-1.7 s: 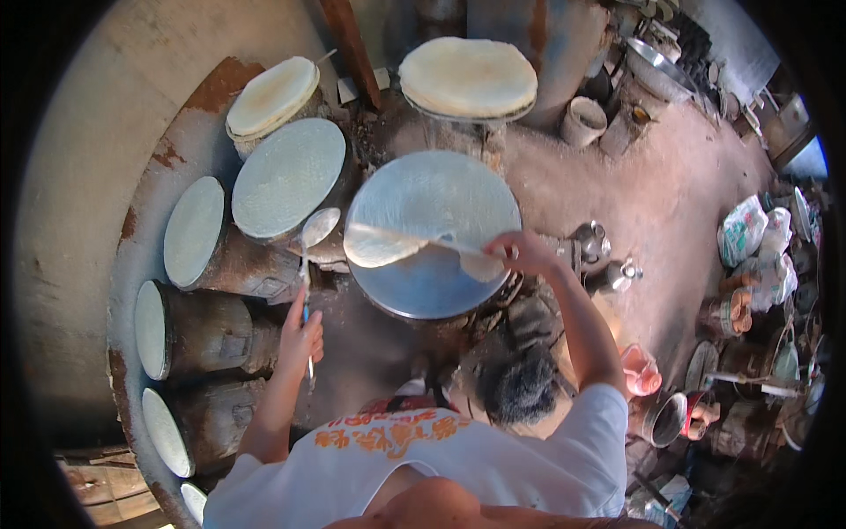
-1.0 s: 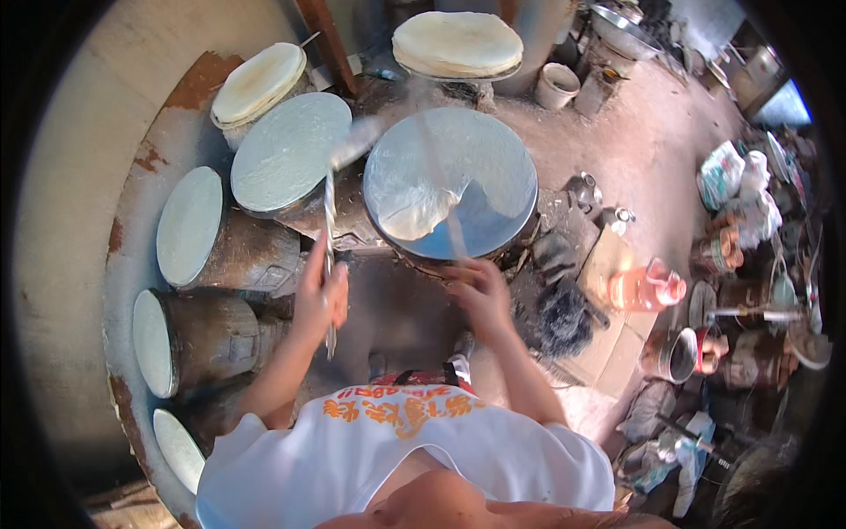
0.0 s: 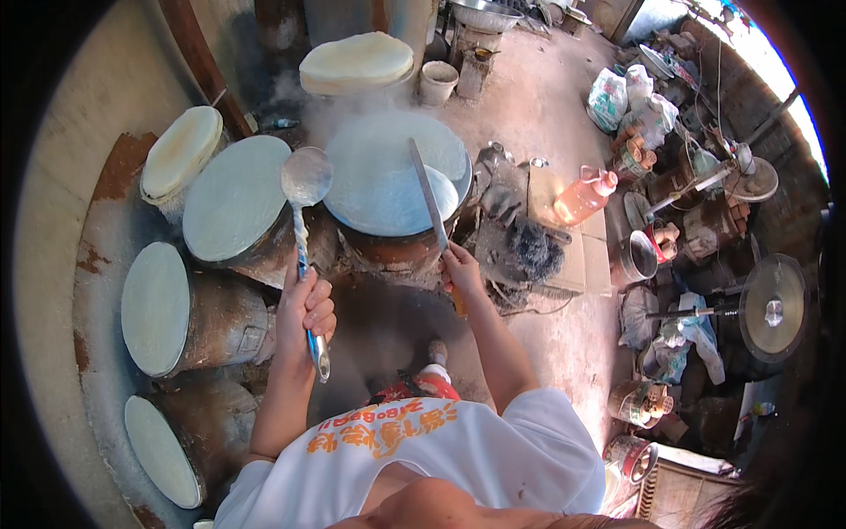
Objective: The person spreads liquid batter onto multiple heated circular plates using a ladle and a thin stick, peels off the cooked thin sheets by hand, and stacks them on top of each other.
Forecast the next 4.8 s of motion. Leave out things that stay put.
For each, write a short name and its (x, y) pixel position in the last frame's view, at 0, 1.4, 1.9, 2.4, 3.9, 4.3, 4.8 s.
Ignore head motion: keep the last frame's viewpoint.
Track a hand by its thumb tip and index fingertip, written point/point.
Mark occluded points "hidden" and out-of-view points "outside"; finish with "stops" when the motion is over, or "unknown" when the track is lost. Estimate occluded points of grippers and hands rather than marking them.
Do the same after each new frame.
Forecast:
metal ladle: (300, 238) (406, 172) (419, 212) (358, 477) outside outside hidden
long wooden spreading stick: (434, 212) (454, 189) (387, 210) (375, 352) outside hidden outside
left hand: (309, 274)/(304, 246) (403, 177)/(400, 181) (416, 217)/(417, 235) (413, 481)/(393, 481) outside outside outside
right hand: (447, 251)/(444, 242) (492, 218)/(485, 207) (450, 258)/(443, 238) (436, 310)/(420, 310) outside outside (214, 524)/outside

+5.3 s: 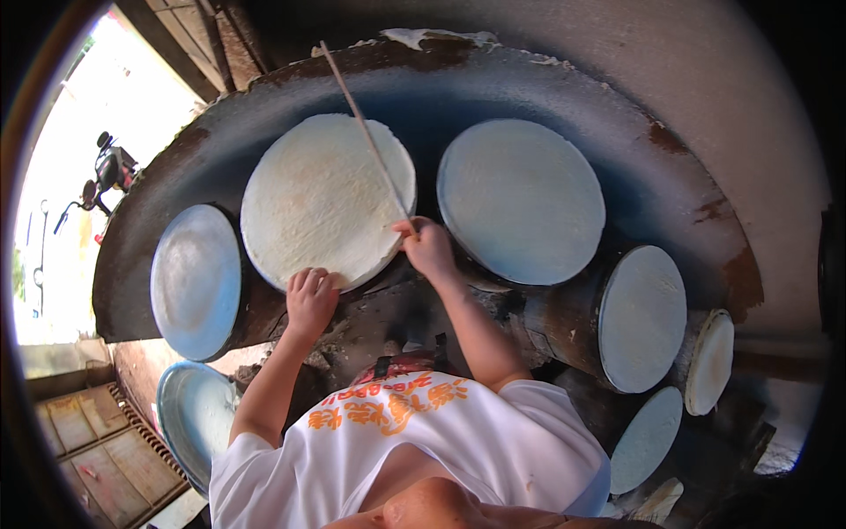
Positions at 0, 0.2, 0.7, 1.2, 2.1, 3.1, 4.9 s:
long wooden spreading stick: (370, 139) (422, 128) (449, 126) (464, 125) (430, 91) (779, 395) (655, 486)
thin round cooked sheet: (328, 198) (324, 194) (345, 148) (328, 172) (359, 168) (754, 343) (716, 348)
thin round cooked sheet: (320, 208) (320, 208) (341, 205) (344, 271) (352, 213) (751, 347) hidden
left hand: (333, 290)/(335, 277) (324, 276)/(322, 270) (289, 200)/(284, 196) (292, 258)/(283, 235) (284, 202)/(275, 210) (773, 342)/(776, 335) (576, 524)/(581, 522)
right hand: (411, 233)/(399, 228) (443, 231)/(432, 227) (467, 197)/(462, 201) (507, 211)/(504, 205) (451, 194)/(455, 183) (751, 405)/(755, 408) outside

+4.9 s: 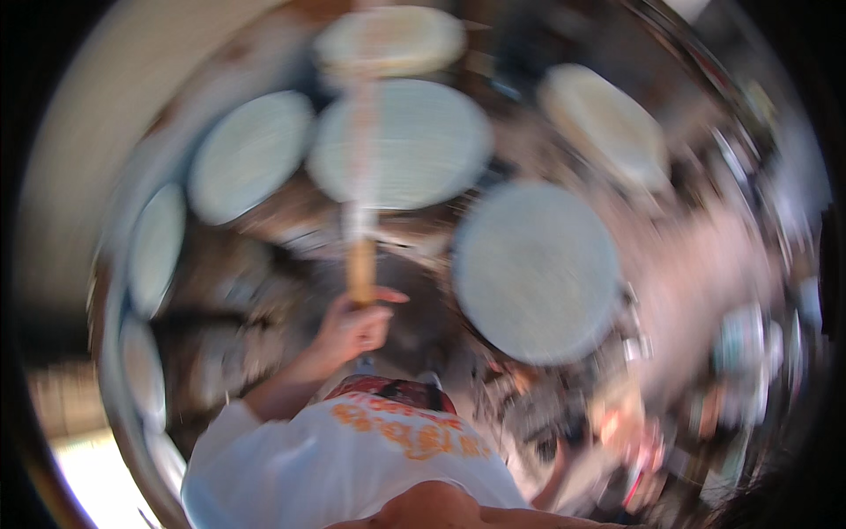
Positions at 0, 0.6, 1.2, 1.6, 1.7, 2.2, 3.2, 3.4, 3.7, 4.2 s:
long wooden spreading stick: (362, 165) (120, 450) (131, 482) (128, 475) (129, 475) (144, 505) outside outside outside outside
dark wiping cloth: hidden (150, 377) (148, 381) (148, 398) (131, 374) (139, 381) (180, 483) (173, 484) (209, 520) (221, 524)
left hand: (364, 317)/(378, 306) (176, 457)/(173, 449) (157, 460)/(155, 455) (153, 454)/(150, 449) (151, 453)/(149, 449) (163, 473)/(160, 469) (198, 526)/(194, 524) outside outside outside
right hand: (559, 419)/(580, 408) (158, 373)/(149, 375) (149, 377)/(151, 382) (151, 393)/(145, 398) (138, 376)/(131, 378) (140, 391)/(140, 383) (184, 482)/(185, 485) (177, 482)/(179, 486) (211, 516)/(213, 521) (224, 520)/(226, 520)

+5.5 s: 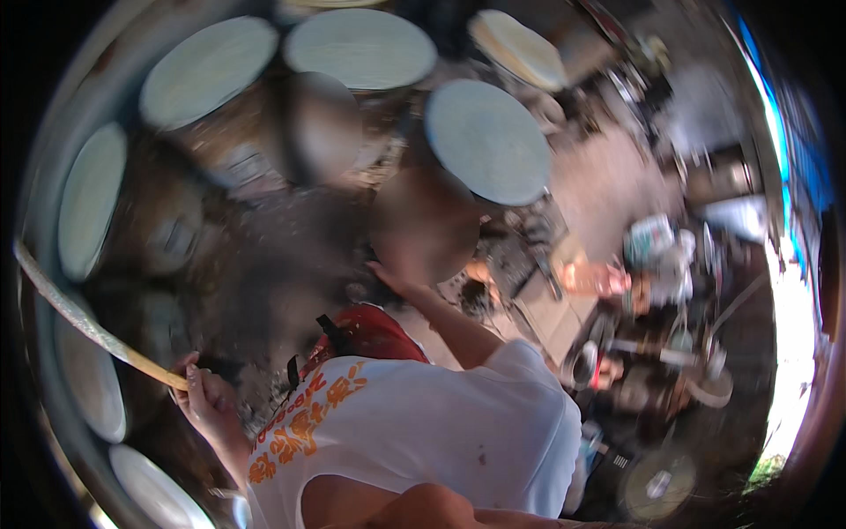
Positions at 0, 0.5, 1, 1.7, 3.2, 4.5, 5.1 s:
metal ladle: (246, 490) (246, 490) (246, 490) (316, 513) outside (70, 364) (75, 370)
long wooden spreading stick: (95, 331) (284, 114) (153, 363) (257, 500) outside (110, 317) (78, 326)
left hand: (193, 366)/(195, 356) (339, 232)/(341, 236) (253, 401)/(254, 399) (319, 502)/(322, 505) outside (79, 377)/(75, 369) (85, 367)/(76, 368)
right hand: (375, 263)/(380, 250) (516, 289)/(527, 274) (221, 389)/(223, 394) (229, 477)/(236, 486) outside (140, 333)/(132, 322) (104, 324)/(94, 323)

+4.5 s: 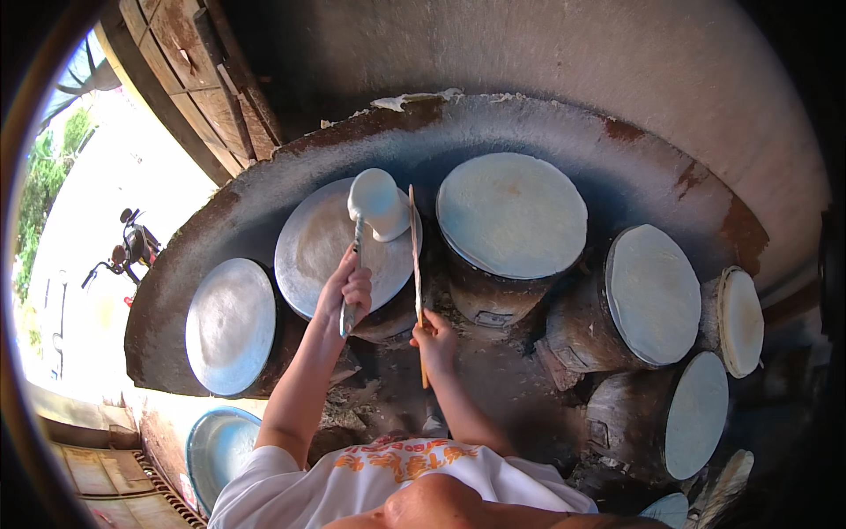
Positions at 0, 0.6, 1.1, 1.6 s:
metal ladle: (358, 241) (340, 219) (314, 235) (284, 243)
long wooden spreading stick: (418, 278) (395, 230) (397, 237) (378, 215)
left hand: (348, 255)/(355, 249) (352, 240)/(344, 219) (325, 258)/(319, 237) (296, 282)/(287, 256)
right hand: (416, 327)/(421, 310) (410, 274)/(407, 258) (409, 293)/(405, 275) (403, 264)/(397, 248)

